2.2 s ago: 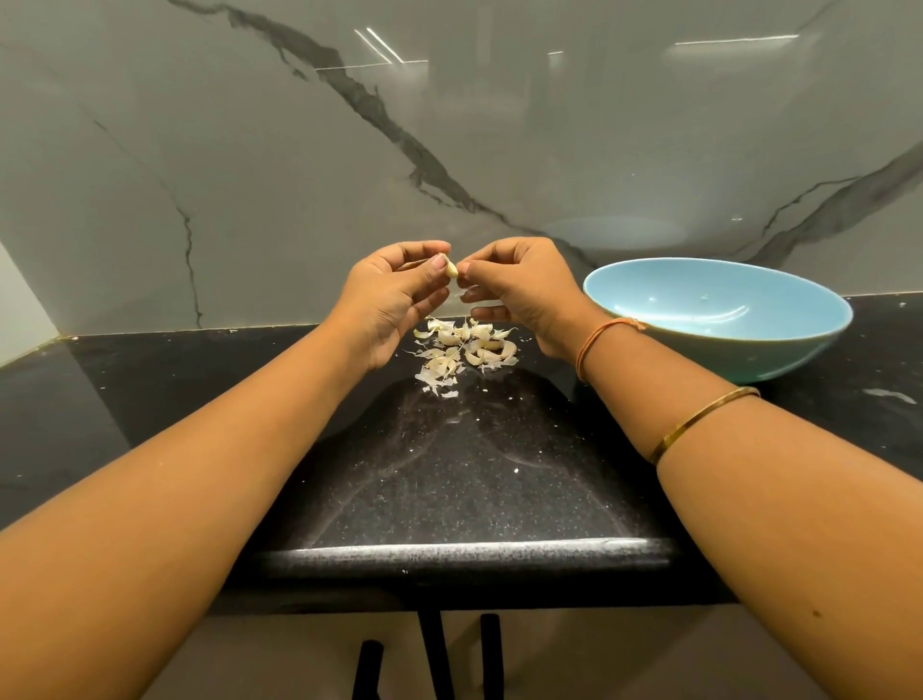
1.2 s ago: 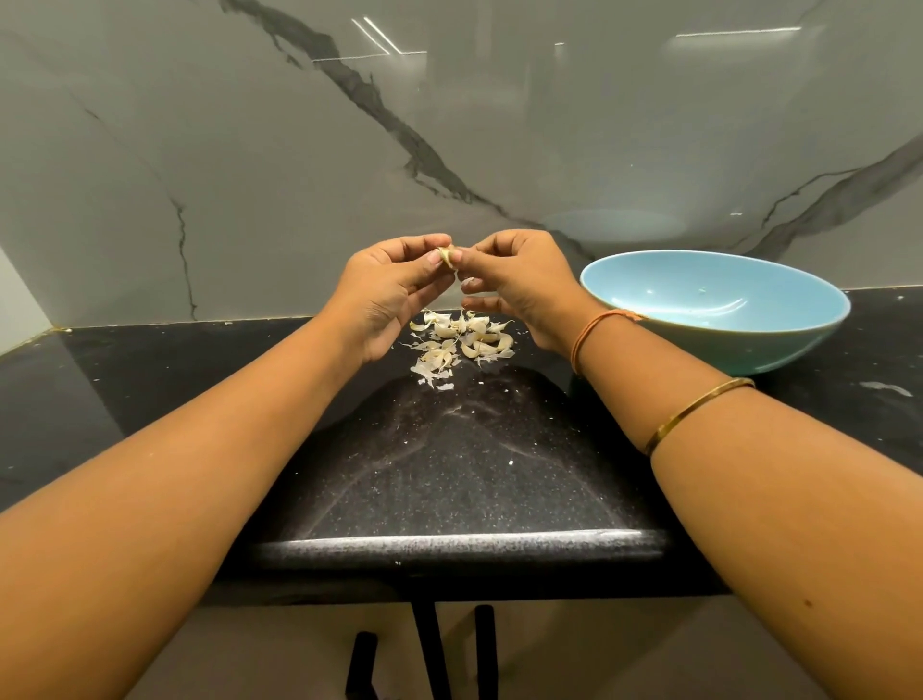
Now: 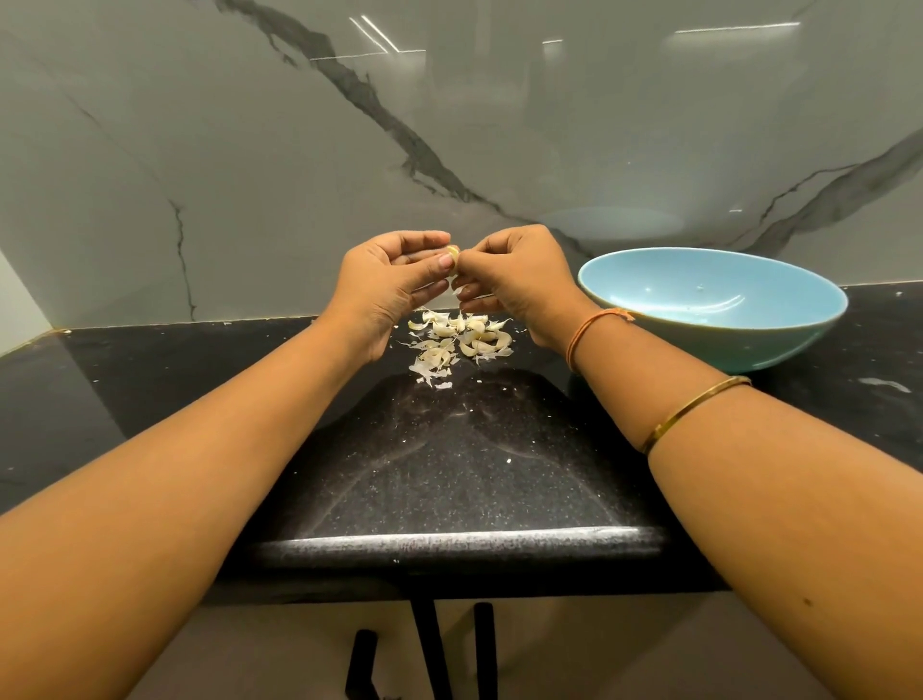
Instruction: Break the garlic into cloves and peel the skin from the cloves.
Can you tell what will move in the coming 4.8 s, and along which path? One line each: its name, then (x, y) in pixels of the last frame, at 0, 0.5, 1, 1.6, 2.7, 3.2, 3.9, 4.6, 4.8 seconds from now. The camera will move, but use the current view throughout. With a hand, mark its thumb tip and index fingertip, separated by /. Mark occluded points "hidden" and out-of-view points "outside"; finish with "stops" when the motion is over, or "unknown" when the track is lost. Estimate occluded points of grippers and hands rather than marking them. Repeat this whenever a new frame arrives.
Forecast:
small garlic clove: (453, 255) (452, 260) (453, 265) (452, 269) (449, 252) (443, 264) (434, 270) stops
left hand: (452, 261)/(448, 239) (451, 264)/(448, 242) (452, 263)/(444, 242) (450, 265)/(445, 262) (445, 251)/(433, 240) (447, 269)/(427, 229) (437, 246)/(413, 229) (437, 257)/(416, 245) (436, 252)/(423, 247)
right hand: (450, 259)/(458, 278) (448, 261)/(461, 280) (445, 264)/(454, 279) (450, 271)/(450, 284) (450, 262)/(453, 271) (451, 268)/(471, 288) (470, 267)/(461, 262) (428, 280)/(441, 267) (425, 268)/(443, 273)

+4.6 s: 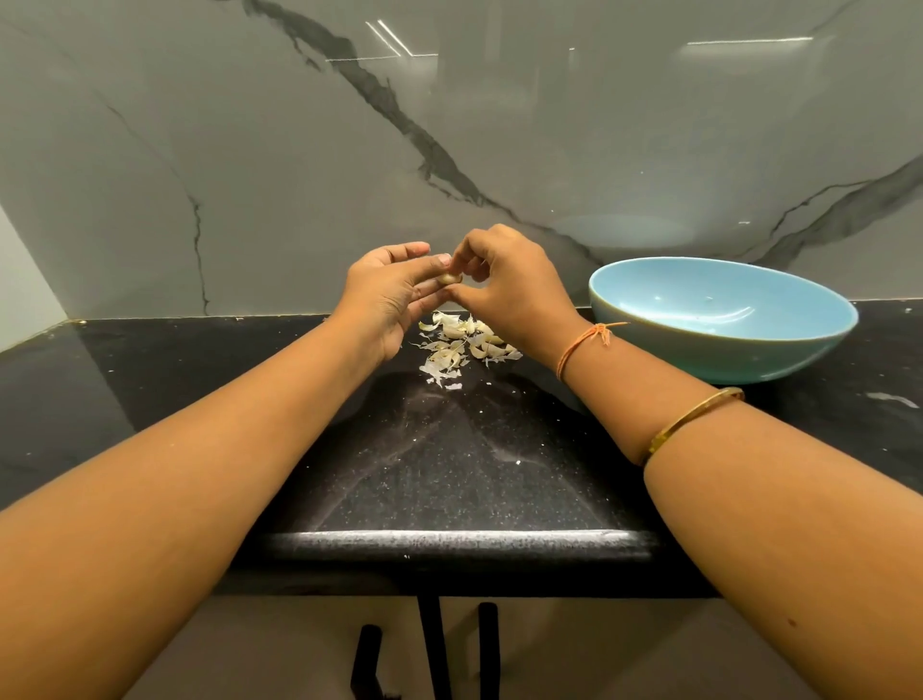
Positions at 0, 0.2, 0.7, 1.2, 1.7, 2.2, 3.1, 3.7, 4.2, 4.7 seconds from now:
small garlic clove: (450, 277) (447, 276) (460, 244) (483, 255) (475, 256) hidden hidden hidden hidden hidden
left hand: (451, 260)/(430, 247) (449, 255)/(436, 249) (460, 255)/(453, 237) (457, 258)/(462, 249) (440, 264)/(440, 258) (448, 269)/(446, 266) (427, 273)/(447, 269) (414, 276)/(434, 263) (447, 305)/(465, 274) (465, 289)/(466, 276)
right hand: (440, 283)/(454, 270) (439, 270)/(455, 276) (465, 246)/(462, 256) (475, 239)/(479, 259) (467, 256)/(485, 266) (502, 217)/(517, 229) (562, 190)/(568, 214) (445, 325)/(446, 322) (457, 286)/(453, 282) (493, 261)/(477, 263)

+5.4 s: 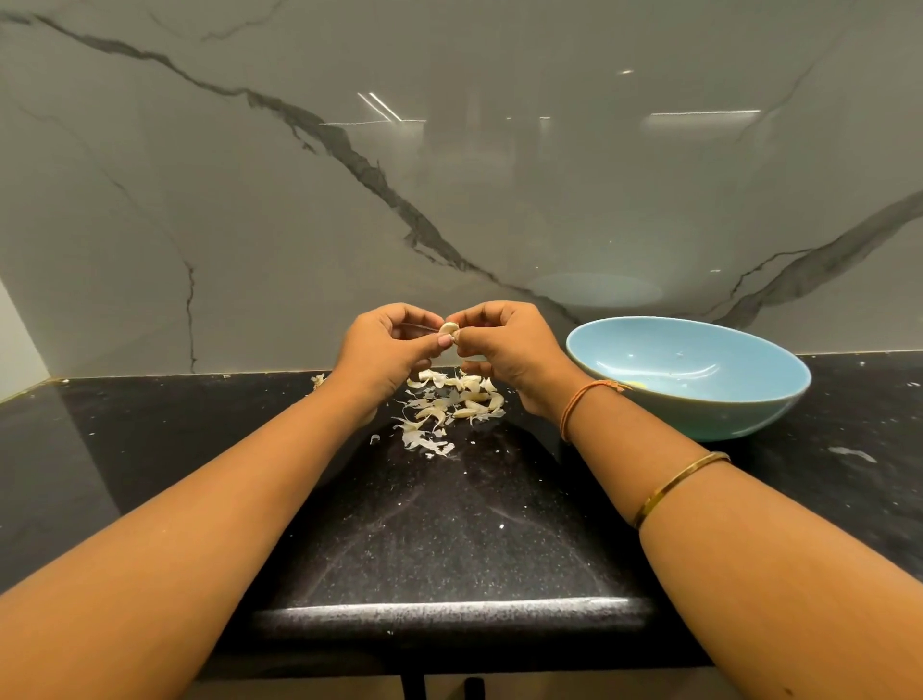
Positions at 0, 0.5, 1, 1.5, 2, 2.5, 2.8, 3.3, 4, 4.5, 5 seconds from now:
right hand: (450, 335)/(444, 330) (458, 328)/(452, 334) (458, 331)/(458, 342) (455, 320)/(451, 335) (461, 315)/(445, 323) (453, 317)/(452, 332) (452, 322)/(463, 331) (446, 321)/(455, 321) (449, 319)/(459, 324) (440, 325)/(452, 329) (446, 324)/(461, 335)

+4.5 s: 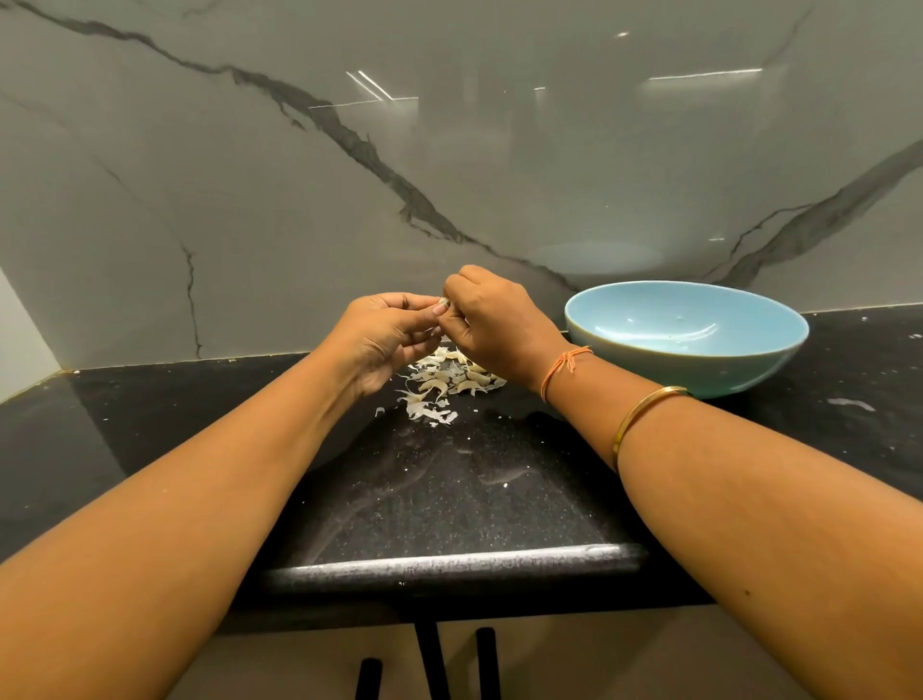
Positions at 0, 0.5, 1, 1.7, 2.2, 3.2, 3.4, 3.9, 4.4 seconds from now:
small garlic clove: (443, 303) (448, 303) (449, 298) (445, 294) (446, 292) (421, 279) (428, 281) (438, 289) (424, 294)
left hand: (446, 311)/(447, 308) (448, 313)/(449, 306) (446, 308)/(454, 302) (442, 302)/(450, 296) (444, 297)/(453, 292) (420, 285)/(429, 278) (426, 286)/(434, 284) (435, 289)/(431, 280) (424, 266)/(423, 275)
right hand: (439, 297)/(451, 302) (444, 297)/(459, 307) (466, 293)/(460, 305) (458, 283)/(454, 303) (452, 286)/(463, 309) (454, 313)/(450, 309) (461, 292)/(449, 298) (446, 283)/(448, 290) (439, 286)/(433, 299)

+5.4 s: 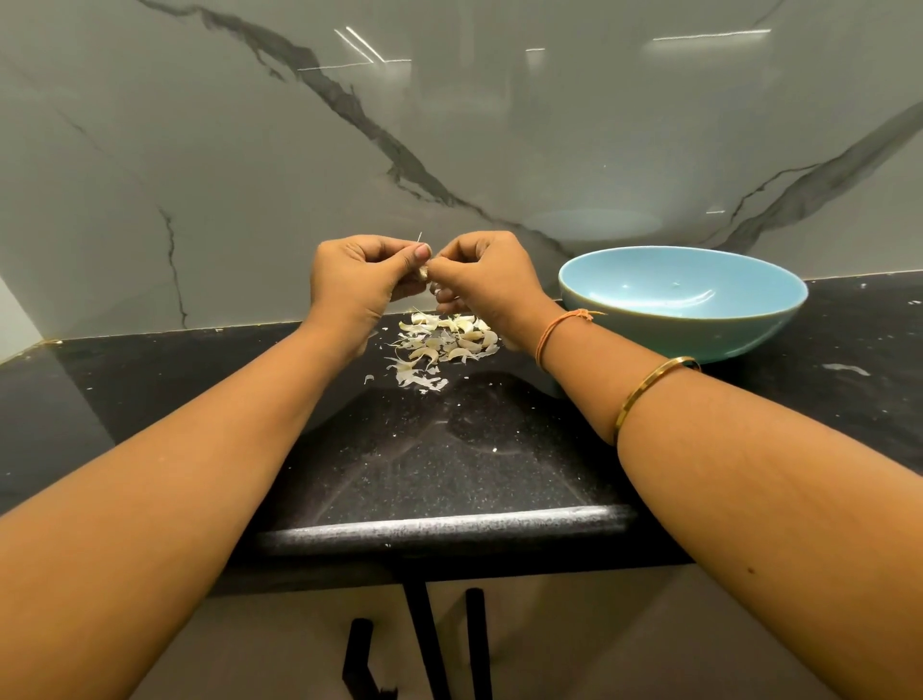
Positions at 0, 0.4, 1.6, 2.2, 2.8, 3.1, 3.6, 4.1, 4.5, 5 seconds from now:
small garlic clove: (424, 271) (427, 278) (422, 265) (435, 255) stops
left hand: (428, 252)/(428, 250) (428, 259)/(429, 264) (416, 248)/(413, 254) (436, 270)/(437, 267) (425, 257)/(427, 255) (412, 262)/(417, 250) (425, 255)/(422, 248) (431, 258)/(430, 247) (426, 256)/(423, 245) (423, 256)/(415, 239)
right hand: (428, 267)/(432, 280) (461, 249)/(457, 262) (417, 263)/(425, 268) (435, 257)/(436, 256) (434, 254)/(434, 252) (437, 254)/(436, 249) (435, 240)/(432, 254) (447, 232)/(443, 257) (440, 239)/(445, 260) (444, 256)/(451, 272)

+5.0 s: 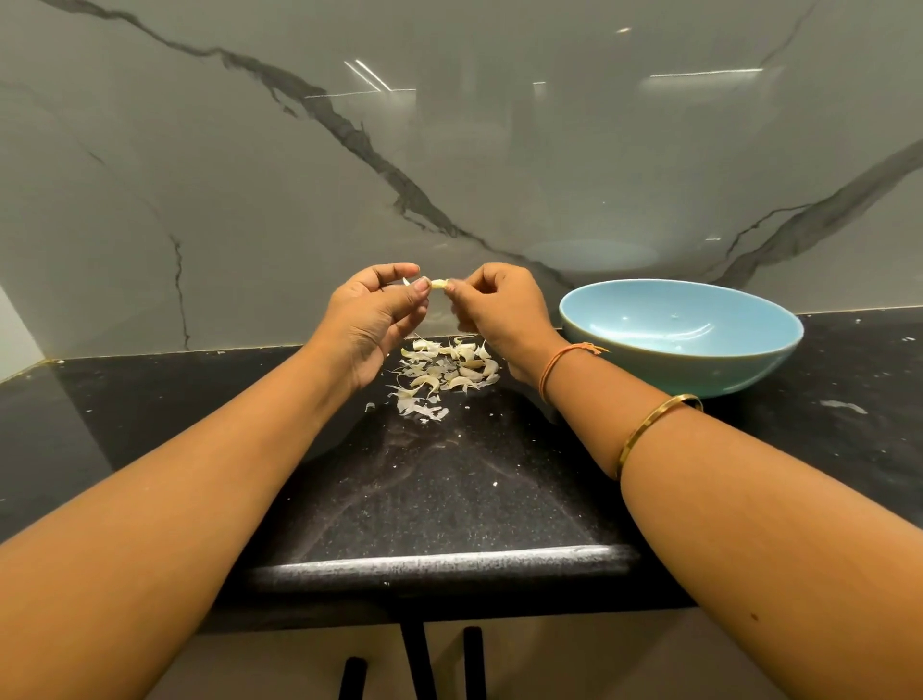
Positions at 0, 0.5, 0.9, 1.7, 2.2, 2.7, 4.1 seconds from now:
left hand: (427, 286)/(419, 269) (425, 289)/(423, 269) (429, 282)/(435, 256) (430, 285)/(422, 268) (380, 277)/(387, 269) (410, 302)/(427, 294) (421, 290)/(405, 274)
right hand: (447, 285)/(453, 301) (442, 282)/(437, 289) (448, 276)/(435, 284) (435, 298)/(425, 290) (436, 306)/(429, 290) (440, 310)/(435, 292) (436, 307)/(444, 288)

